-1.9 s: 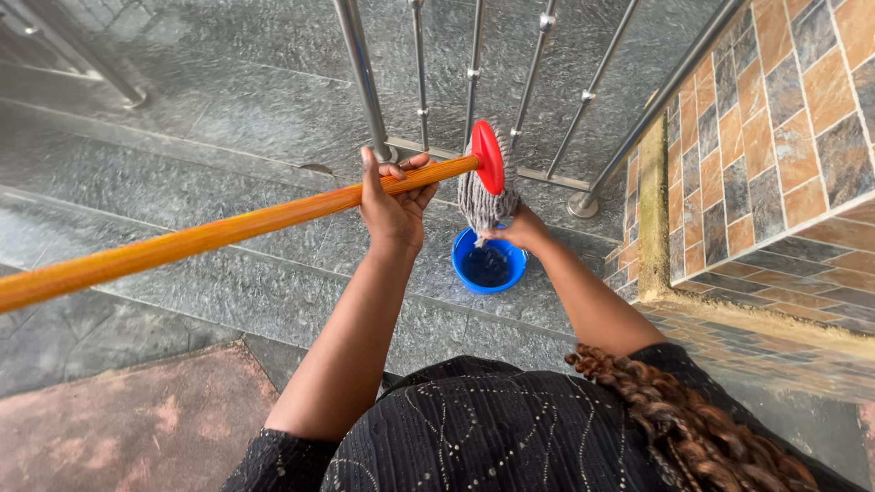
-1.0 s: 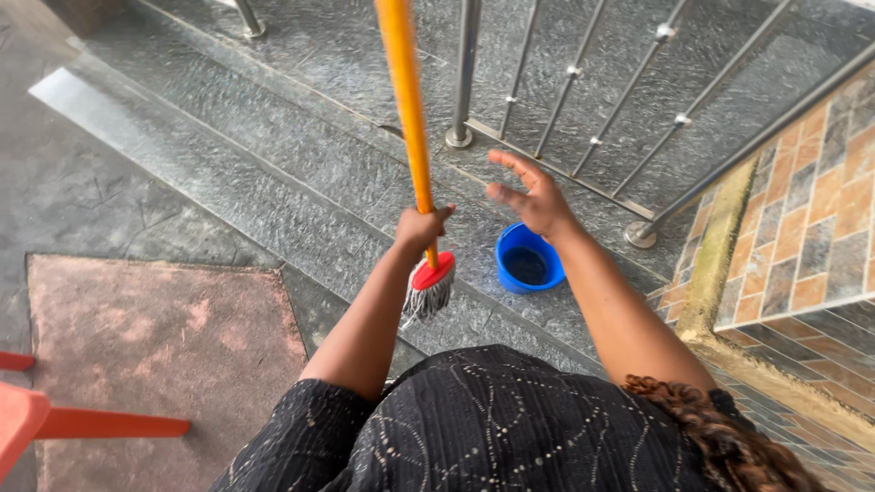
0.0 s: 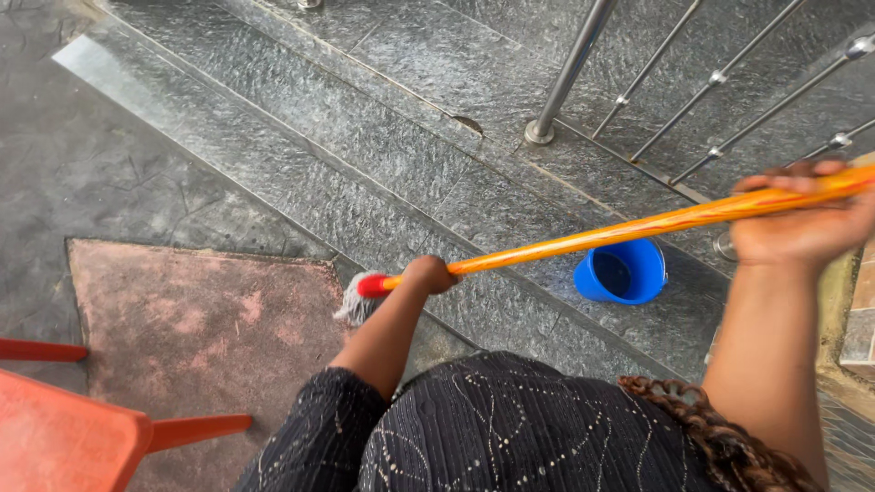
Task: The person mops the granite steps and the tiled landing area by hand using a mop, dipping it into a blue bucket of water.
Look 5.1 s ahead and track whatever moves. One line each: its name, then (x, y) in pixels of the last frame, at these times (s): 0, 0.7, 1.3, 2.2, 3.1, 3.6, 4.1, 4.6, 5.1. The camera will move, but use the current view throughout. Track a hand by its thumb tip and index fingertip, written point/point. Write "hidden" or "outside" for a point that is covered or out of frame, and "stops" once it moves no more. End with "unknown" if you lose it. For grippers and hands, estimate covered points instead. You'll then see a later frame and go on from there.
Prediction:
string mop with orange handle: (561, 246) (611, 208) (566, 215) (618, 398) (572, 404) (447, 274) (517, 336) outside outside
left hand: (462, 280)/(442, 279) (585, 234)/(589, 203) (549, 230)/(554, 219) (593, 398)/(591, 389) (555, 398)/(554, 390) (445, 268)/(442, 262) (518, 320)/(506, 315) outside outside
right hand: outside/(819, 181) (680, 202)/(651, 192) (785, 288)/(755, 314) outside outside (468, 298)/(468, 317) (561, 394)/(561, 395) outside outside

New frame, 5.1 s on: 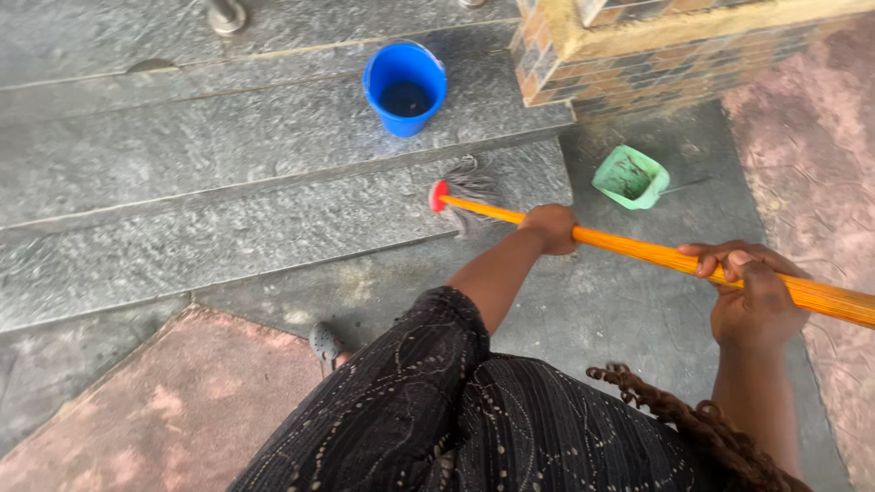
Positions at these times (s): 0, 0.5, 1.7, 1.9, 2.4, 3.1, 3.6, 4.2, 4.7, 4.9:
string mop with orange handle: (588, 236) (345, 231) (569, 228) (552, 223) (478, 209) (437, 144) (276, 138) (417, 123) (452, 158) (461, 169)
left hand: (576, 242)/(576, 237) (344, 234)/(336, 225) (569, 238)/(562, 228) (545, 235)/(532, 225) (464, 215)/(460, 208) (433, 150)/(433, 145) (277, 140)/(272, 135) (444, 128)/(432, 120) (447, 160)/(445, 153) (452, 170)/(449, 163)
right hand: (747, 264)/(731, 288) (404, 218)/(393, 225) (633, 229)/(621, 236) (677, 207)/(656, 211) (684, 193)/(651, 211) (563, 162)/(551, 186) (352, 120)/(352, 138) (474, 132)/(474, 147) (535, 198)/(525, 195) (556, 206)/(548, 214)

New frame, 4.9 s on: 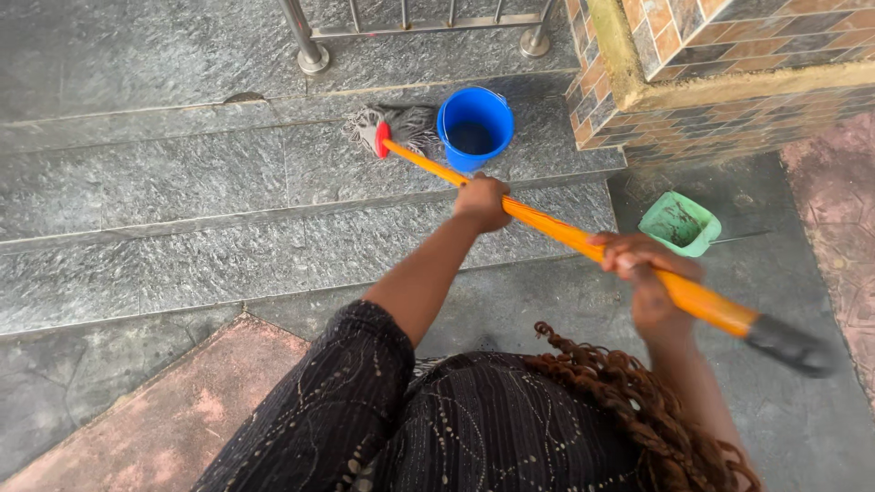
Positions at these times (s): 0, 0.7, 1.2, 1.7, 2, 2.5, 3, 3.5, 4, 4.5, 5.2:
string mop with orange handle: (526, 215) (726, 271) (645, 218) (697, 266) (605, 267) (426, 241) (348, 227) (361, 224) (276, 240) (424, 120) (443, 134)
left hand: (510, 212)/(507, 205) (695, 270)/(695, 261) (612, 203)/(618, 192) (666, 261)/(666, 256) (590, 266)/(585, 264) (411, 243)/(409, 239) (357, 230)/(353, 229) (389, 229)/(389, 228) (292, 250)/(294, 241) (419, 138)/(414, 134) (437, 145)/(438, 146)
right hand: (631, 259)/(622, 266) outside (719, 283)/(710, 288) outside (730, 287)/(706, 295) (497, 225)/(486, 232) (365, 204)/(372, 218) (364, 179)/(369, 196) (281, 206)/(284, 218) (524, 89)/(513, 107) (584, 102)/(581, 131)

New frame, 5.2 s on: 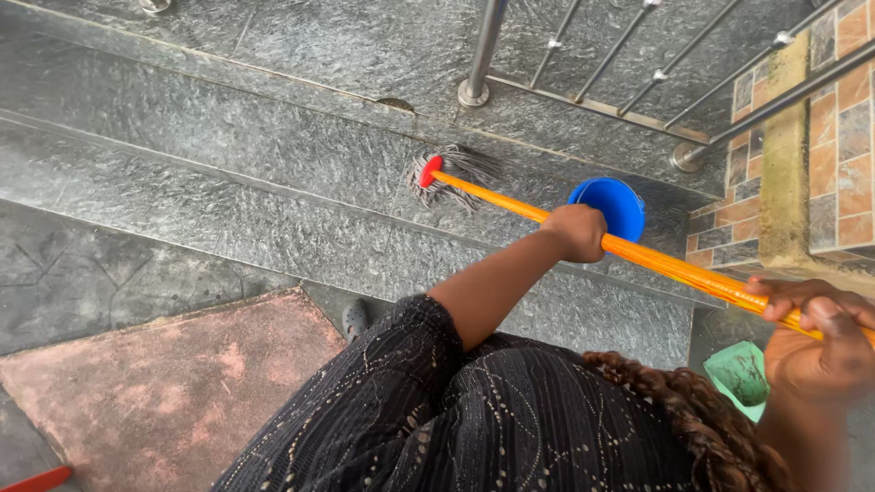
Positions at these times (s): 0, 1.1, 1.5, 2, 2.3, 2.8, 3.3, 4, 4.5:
string mop with orange handle: (619, 247) (372, 162) (597, 222) (602, 237) (501, 213) (318, 176) (306, 166) (254, 124) (145, 86)
left hand: (597, 247)/(594, 246) (375, 167)/(371, 155) (602, 233)/(589, 221) (579, 241)/(575, 235) (489, 218)/(483, 203) (338, 180)/(321, 160) (324, 167)/(317, 161) (260, 131)/(262, 125) (170, 98)/(172, 92)
right hand: (820, 309)/(799, 331) (422, 162)/(416, 174) (770, 252)/(743, 261) (789, 269)/(774, 287) (617, 230)/(604, 233) (340, 189)/(341, 202) (324, 172)/(321, 185) (283, 125)/(288, 139) (139, 77)/(139, 87)

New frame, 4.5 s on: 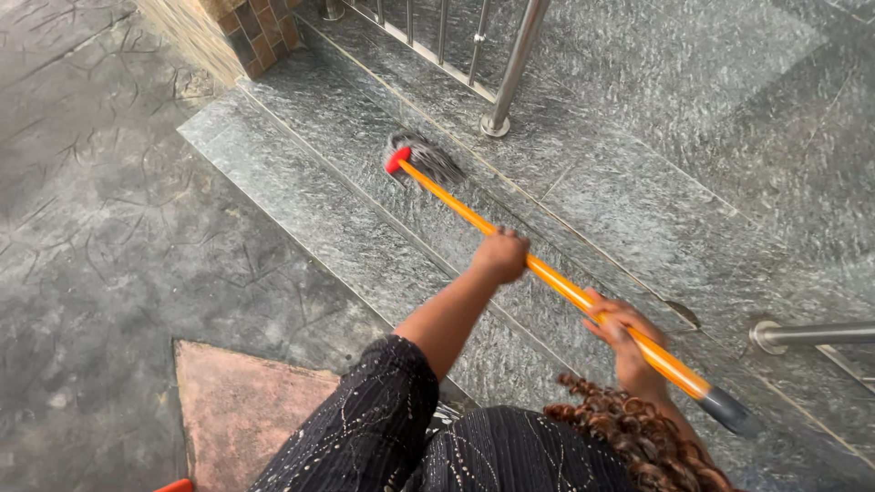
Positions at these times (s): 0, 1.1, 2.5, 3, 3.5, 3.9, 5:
string mop with orange handle: (543, 271) (730, 440) (463, 283) (449, 246) (450, 221) (425, 167) (317, 92)
left hand: (521, 259)/(519, 249) (708, 439)/(711, 423) (468, 277)/(464, 257) (452, 243)/(447, 234) (446, 217)/(445, 214) (427, 177)/(428, 174) (334, 107)/(338, 102)
right hand: (614, 320)/(602, 323) outside (489, 348)/(484, 353) (473, 289)/(468, 290) (480, 259)/(476, 262) (450, 168)/(445, 186) (297, 86)/(299, 93)

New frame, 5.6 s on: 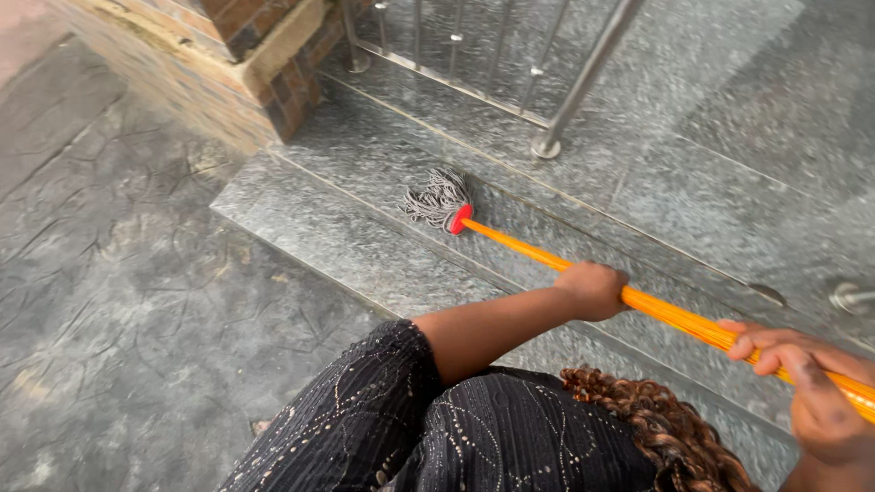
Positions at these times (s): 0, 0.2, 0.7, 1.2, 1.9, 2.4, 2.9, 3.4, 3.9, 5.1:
string mop with orange handle: (640, 302) (672, 338) (618, 308) (451, 199) (500, 246) (539, 311) (494, 304) (377, 235) (314, 201) (629, 420)
left hand: (634, 307)/(617, 292) (658, 340)/(642, 326) (599, 313)/(592, 301) (443, 204)/(441, 202) (487, 247)/(490, 244) (527, 319)/(524, 312) (481, 307)/(482, 300) (377, 239)/(373, 234) (319, 212)/(313, 204) (626, 431)/(612, 408)
right hand: (796, 346)/(763, 370) (871, 409)/(816, 425) (774, 360)/(739, 377) (505, 203)/(496, 213) (588, 268)/(569, 280) (634, 327)/(613, 333) (558, 329)/(549, 331) (396, 246)/(398, 246) (321, 204)/(321, 200) outside/(747, 491)

